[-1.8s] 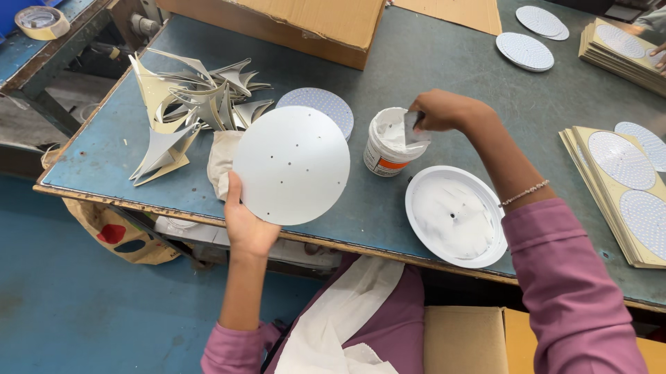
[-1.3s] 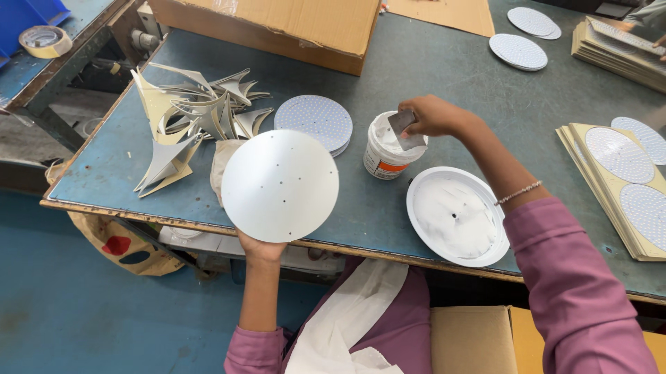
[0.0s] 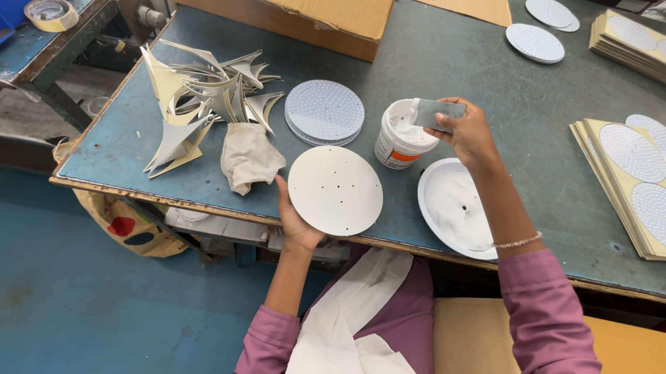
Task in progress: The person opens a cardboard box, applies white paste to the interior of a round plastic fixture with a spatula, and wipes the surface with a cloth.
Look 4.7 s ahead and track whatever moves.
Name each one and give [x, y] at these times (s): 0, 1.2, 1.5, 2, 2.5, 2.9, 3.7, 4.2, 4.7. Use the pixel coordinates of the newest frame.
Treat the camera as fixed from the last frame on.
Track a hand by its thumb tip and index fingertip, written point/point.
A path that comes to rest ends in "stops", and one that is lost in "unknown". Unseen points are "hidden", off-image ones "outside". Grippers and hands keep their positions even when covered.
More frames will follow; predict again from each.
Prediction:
flat metal spatula: [437, 114] [352, 163] [337, 182] [356, 163] [336, 186] [339, 204] [377, 217] [356, 191] [380, 211]
left hand: [276, 178]/[320, 164] [312, 187]/[337, 177] [314, 184]/[336, 175] [319, 183]/[341, 172] [296, 173]/[338, 169] [290, 158]/[339, 160] [300, 166]/[328, 163] [288, 167]/[313, 165] [292, 173]/[317, 166]
right hand: [435, 115]/[437, 105] [357, 170]/[349, 152] [348, 189]/[338, 176] [358, 167]/[353, 155] [349, 193]/[337, 179] [344, 209]/[331, 195] [380, 217]/[368, 206] [366, 195]/[351, 181] [378, 214]/[372, 202]

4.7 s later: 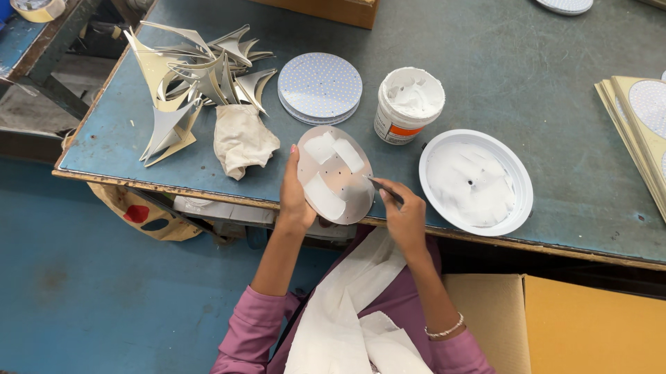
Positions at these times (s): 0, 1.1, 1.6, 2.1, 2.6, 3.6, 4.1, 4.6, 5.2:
round LED board: [335, 175] [348, 171] [345, 171] [341, 170] [348, 169] [341, 181] [342, 179] [340, 179] [334, 167]
flat metal spatula: [384, 188] [385, 176] [363, 211] [341, 210] [328, 171] [351, 159] [381, 185] [371, 202] [411, 195]
left hand: [293, 150]/[319, 143] [312, 151]/[337, 144] [309, 153]/[334, 146] [302, 156]/[327, 146] [306, 150]/[331, 143] [295, 156]/[321, 149] [296, 156]/[322, 147] [295, 156]/[319, 148] [282, 148]/[307, 138]
right hand: [382, 191]/[376, 179] [383, 179]/[377, 166] [367, 210]/[359, 194] [349, 213]/[338, 195] [342, 179]/[327, 157] [364, 159]/[342, 144] [390, 190]/[374, 173] [384, 217]/[370, 194] [419, 202]/[415, 194]

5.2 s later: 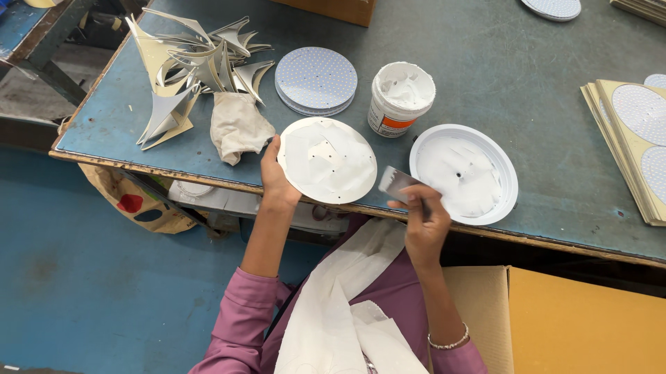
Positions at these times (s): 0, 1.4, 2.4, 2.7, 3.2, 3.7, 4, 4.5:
round LED board: [327, 160] [479, 146] [490, 162] [486, 162] [479, 185] [541, 197] [545, 178] [499, 160]
flat metal spatula: [402, 187] [540, 176] [553, 181] [551, 178] [562, 195] [564, 189] [565, 186] [566, 182]
left hand: [276, 138]/[301, 130] [406, 146]/[398, 125] [482, 125]/[480, 114] [476, 124]/[474, 112] [464, 143]/[456, 113] [312, 173]/[308, 187] [309, 169]/[305, 177] [376, 165]/[376, 161]
right hand: [409, 195]/[406, 186] [537, 172]/[534, 170] [533, 182]/[536, 181] [529, 182]/[534, 181] [535, 204]/[546, 197] [584, 201]/[592, 198] [590, 198]/[597, 192] [560, 166]/[562, 162]

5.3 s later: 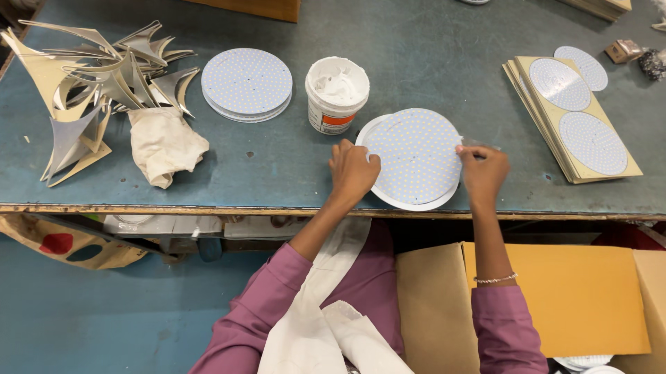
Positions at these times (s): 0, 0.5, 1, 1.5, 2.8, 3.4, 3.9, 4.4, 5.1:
round LED board: [414, 156] [407, 164] [405, 158] [413, 93] [381, 38] stops
flat metal spatula: [471, 149] [469, 133] [500, 161] [497, 162] [492, 161] [494, 163] hidden hidden [38, 344]
round white fixture housing: [406, 166] [403, 163] [403, 159] [406, 97] [376, 40] stops
tub of white paste: [336, 96] [336, 96] [336, 96] [336, 96] [316, 95] [417, 121] [419, 107] stops
left hand: [374, 158]/[366, 157] [401, 171]/[386, 145] [399, 221]/[412, 189] [405, 138]/[420, 123] [316, 132]/[273, 84] [397, 161]/[378, 116] [386, 130]/[379, 120] [386, 124]/[379, 122] [389, 125]/[382, 126]
right hand: [458, 148]/[463, 147] [472, 137]/[476, 135] [497, 160]/[492, 159] [493, 161]/[488, 161] [492, 159]/[487, 160] [500, 164]/[498, 167] unknown

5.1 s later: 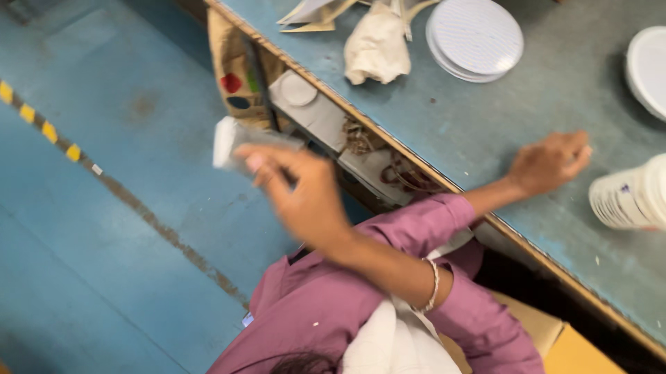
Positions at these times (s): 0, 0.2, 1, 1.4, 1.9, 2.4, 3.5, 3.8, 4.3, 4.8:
flat metal spatula: [250, 145] [401, 127] outside outside outside outside outside outside [662, 164] outside
round white fixture housing: hidden hidden outside outside [638, 368] [506, 150] [503, 148] [504, 151] stops
left hand: [586, 152]/[575, 148] [519, 118]/[511, 118] outside outside [615, 280]/[600, 283] [468, 107]/[457, 123] [459, 111]/[454, 124] [460, 113]/[454, 130] [460, 113]/[455, 129] [468, 111]/[464, 118]
right hand: [251, 160]/[241, 153] [411, 140]/[397, 128] outside outside outside outside outside outside [665, 163]/[665, 145] outside

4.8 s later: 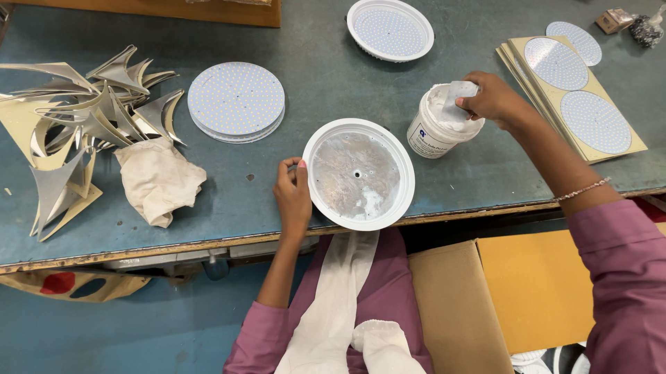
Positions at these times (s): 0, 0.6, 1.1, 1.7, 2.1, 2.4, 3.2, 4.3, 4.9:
flat metal spatula: [458, 101] [467, 81] [382, 137] [365, 172] [380, 137] [383, 123] [346, 193] [389, 198] [402, 174]
round white fixture housing: [357, 175] [355, 168] [356, 173] [353, 175] [363, 171] [370, 173] [362, 165] [381, 164] [377, 169]
left hand: [303, 163]/[304, 166] [305, 141]/[304, 162] [307, 145]/[305, 165] [304, 144]/[304, 160] [327, 146]/[331, 133] [341, 147]/[340, 128] [320, 125]/[317, 147] [354, 132]/[353, 116] [347, 142]/[345, 123]
right hand: [455, 101]/[458, 90] [470, 83]/[479, 69] [386, 145]/[378, 128] [378, 178]/[370, 167] [387, 124]/[394, 141] [378, 116]/[379, 128] [368, 206]/[339, 198] [394, 205]/[389, 192] [402, 178]/[396, 166]

